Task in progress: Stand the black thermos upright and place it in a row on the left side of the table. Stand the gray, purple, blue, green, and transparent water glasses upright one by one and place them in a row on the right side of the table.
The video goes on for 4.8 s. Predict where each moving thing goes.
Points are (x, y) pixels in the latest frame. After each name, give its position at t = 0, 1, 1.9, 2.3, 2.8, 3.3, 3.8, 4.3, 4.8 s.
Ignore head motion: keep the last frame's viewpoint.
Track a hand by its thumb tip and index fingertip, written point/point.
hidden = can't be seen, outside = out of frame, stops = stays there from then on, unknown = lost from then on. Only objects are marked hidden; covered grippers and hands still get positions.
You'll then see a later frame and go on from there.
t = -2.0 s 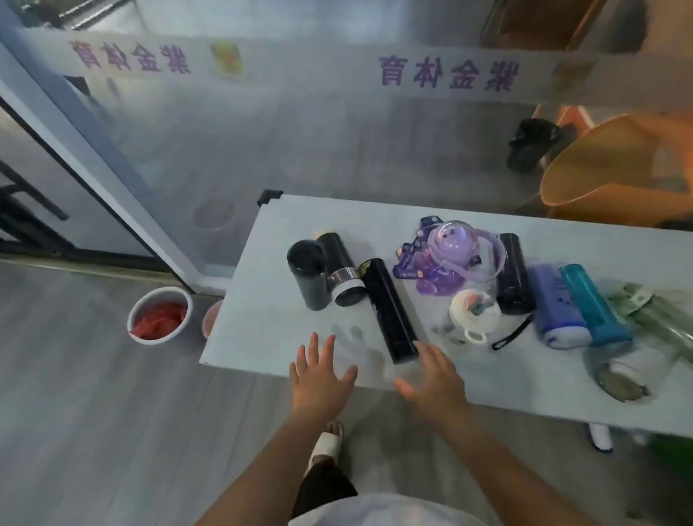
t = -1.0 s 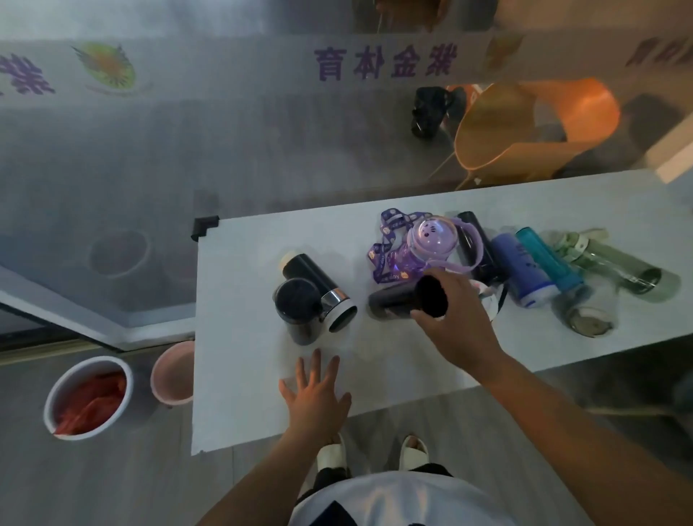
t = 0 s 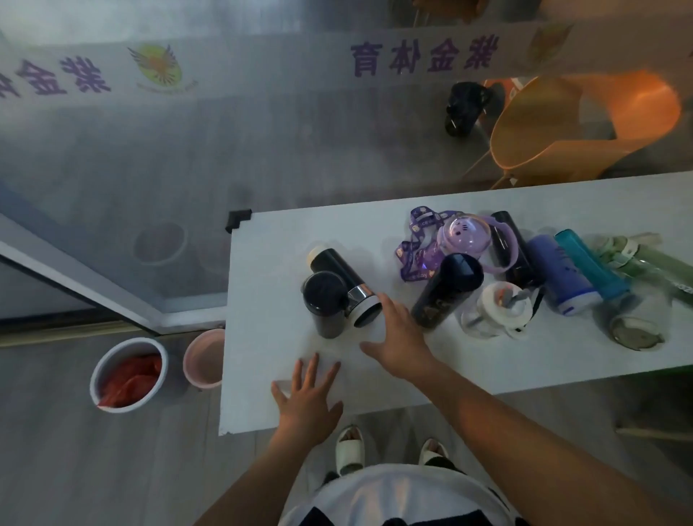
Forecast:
black tumbler with silver band: (345, 285) (371, 288) (382, 309) stops
dark thermos with wrist strap: (516, 251) (516, 251) (516, 251) (516, 251) (516, 251) (520, 248) (509, 251) (537, 252) (532, 266)
clear bottle with white lid: (641, 318) (641, 318) (641, 318) (641, 318) (641, 318) (641, 318) (643, 315) (656, 314) (656, 314)
left hand: (343, 398)/(336, 358) (337, 400)/(328, 361) (379, 398)/(356, 360) (522, 468)/(492, 410) (661, 393)/(626, 335) (585, 277)/(529, 258) (562, 275)/(524, 272) (585, 258)/(557, 236) (571, 263)/(547, 231)
right hand: (360, 343)/(379, 292) (371, 310)/(376, 269) (432, 394)/(448, 339) (625, 495)/(635, 452) outside outside (676, 290)/(663, 266) (664, 264)/(642, 242) (673, 281)/(646, 257)

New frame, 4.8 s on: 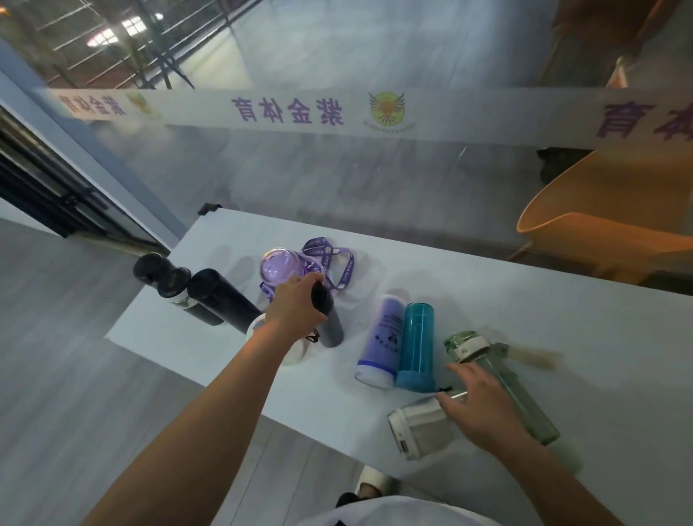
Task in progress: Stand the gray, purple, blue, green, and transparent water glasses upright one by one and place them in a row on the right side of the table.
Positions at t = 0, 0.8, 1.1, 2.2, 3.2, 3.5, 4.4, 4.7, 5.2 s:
lavender bottle with white lid: (382, 339) (382, 339) (381, 341) (320, 376) (401, 394) stops
teal blue bottle: (417, 346) (417, 346) (417, 346) (417, 346) (419, 342) (418, 342) (421, 312) (409, 308) (399, 307)
green translucent bottle: (509, 393) (509, 393) (509, 393) (509, 393) (497, 393) stops
clear bottle with white lid: (428, 424) (426, 424) (433, 423) (434, 428) (439, 436) stops
left hand: (324, 320)/(323, 283) (376, 372)/(345, 350) (394, 379)/(360, 365) (326, 384)/(313, 337) (448, 385)/(402, 340) (437, 387)/(404, 354) (428, 337)/(406, 300) (413, 306)/(401, 278) (405, 301)/(403, 272)
right hand: (436, 391)/(447, 358) (435, 421)/(440, 385) (455, 439)/(459, 397) (416, 451)/(408, 416) (496, 448)/(511, 406) (509, 463)/(525, 419) (535, 439)/(538, 391) (531, 443)/(533, 395) (526, 458)/(525, 407)

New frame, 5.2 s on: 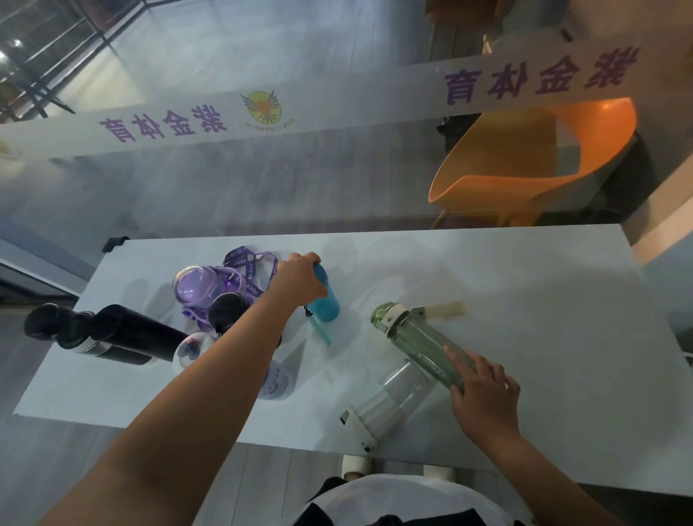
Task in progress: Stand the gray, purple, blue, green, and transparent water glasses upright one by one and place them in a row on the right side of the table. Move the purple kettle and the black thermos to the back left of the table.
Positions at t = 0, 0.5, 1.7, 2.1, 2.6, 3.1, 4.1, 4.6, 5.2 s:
green translucent bottle: (424, 346) (425, 351) (401, 255) (399, 262) (398, 267) stops
clear bottle with white lid: (388, 405) (388, 405) (393, 401) (389, 405) (386, 406) (356, 356) (367, 354) stops
left hand: (324, 288)/(318, 261) (348, 304)/(331, 266) (382, 449)/(364, 396) (380, 451)/(361, 397) (380, 452)/(359, 399) (368, 380)/(358, 329) (388, 391)/(349, 323) outside/(223, 461) (55, 495)/(28, 446)
right hand: (456, 398)/(448, 355) (442, 362)/(444, 330) (387, 267)/(404, 227) (384, 278)/(401, 237) (411, 409)/(402, 375) (407, 391)/(403, 358) (420, 387)/(427, 345) (282, 522)/(298, 456) (82, 453)/(106, 396)

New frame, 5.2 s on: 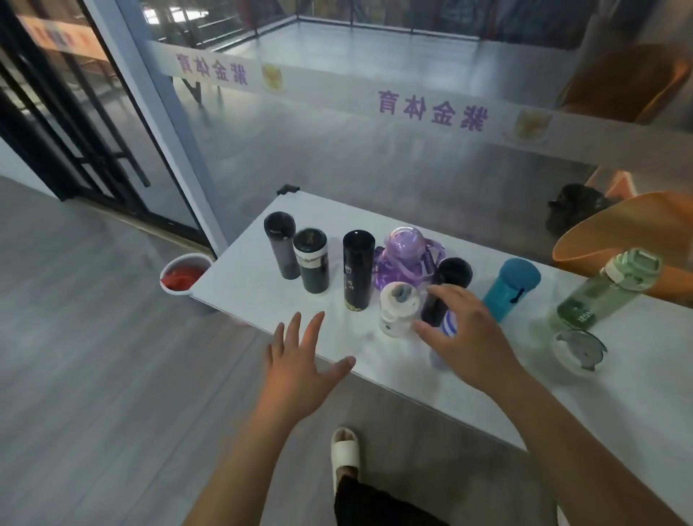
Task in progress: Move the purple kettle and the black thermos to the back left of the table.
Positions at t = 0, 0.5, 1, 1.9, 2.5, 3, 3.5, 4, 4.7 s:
purple kettle with lanyard: (405, 257) (398, 254) (393, 247) (284, 198) (277, 189) (281, 187) (286, 175) stops
left hand: (351, 352)/(319, 307) (318, 210)/(304, 181) (308, 185)/(305, 177) (252, 236)/(257, 225) (258, 183)/(260, 181) (272, 175)/(275, 175) (276, 164)/(282, 165) (276, 157)/(283, 159) (261, 209)/(271, 196)
right hand: (412, 323)/(424, 289) (389, 232)/(399, 220) (380, 245)/(395, 229) (292, 202)/(269, 192) (296, 171)/(317, 165) (285, 175)/(295, 187) (285, 156)/(302, 171) (285, 153)/(305, 172) (260, 194)/(274, 184)

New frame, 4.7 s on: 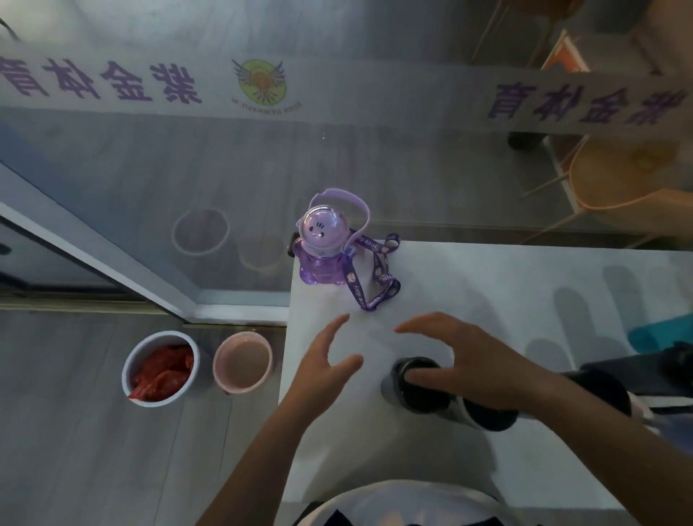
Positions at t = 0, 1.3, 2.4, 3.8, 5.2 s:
black tumbler with silver band: (484, 411) (484, 411) (484, 411) (469, 394) (452, 254)
plain dark gray thermos: (415, 385) (410, 245) (396, 250) stops
left hand: (362, 356)/(349, 313) (356, 379)/(334, 344) (350, 389)/(335, 347) (384, 399)/(374, 354) (387, 411)/(375, 364)
right hand: (404, 375)/(393, 325) (412, 248)/(414, 209) (388, 250)/(397, 211) (482, 422)/(461, 365) (464, 259)/(451, 217)

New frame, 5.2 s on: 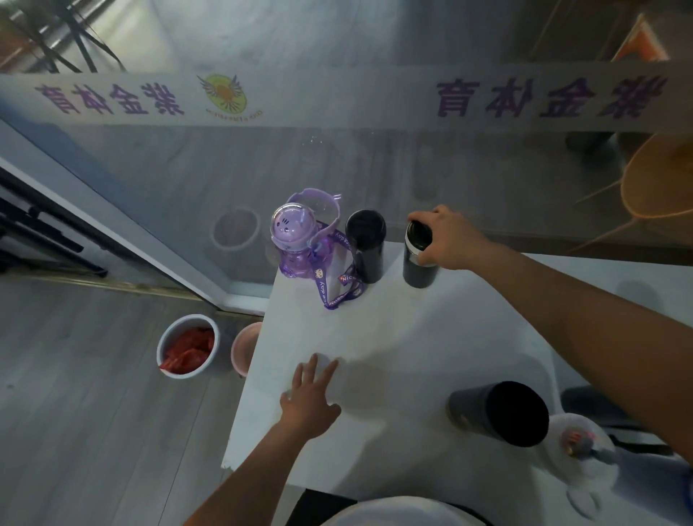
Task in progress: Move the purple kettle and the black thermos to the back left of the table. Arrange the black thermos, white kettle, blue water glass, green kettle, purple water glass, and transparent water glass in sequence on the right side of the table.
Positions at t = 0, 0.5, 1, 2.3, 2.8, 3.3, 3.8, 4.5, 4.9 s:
tall black thermos with gold lettering: (500, 412) (500, 412) (500, 412) (494, 265) (491, 259) (494, 259) stops
dark thermos with wrist strap: (601, 408) (601, 408) (601, 408) (601, 408) (601, 408) (601, 408) (601, 408) (638, 410) (606, 304)
left hand: (339, 403)/(335, 357) (349, 421)/(340, 375) (370, 430)/(366, 379) (368, 440)/(374, 386) (373, 438)/(376, 384) (371, 439)/(374, 385) (410, 445)/(417, 392) (454, 454)/(450, 398) (462, 454)/(452, 398)
right hand: (417, 259)/(410, 216) (417, 265)/(422, 208) (475, 437)/(485, 358) (506, 258)/(502, 222) (503, 244)/(494, 209) (500, 256)/(499, 209) (626, 383)/(645, 336) (652, 416)/(646, 362) (621, 303)/(613, 266)

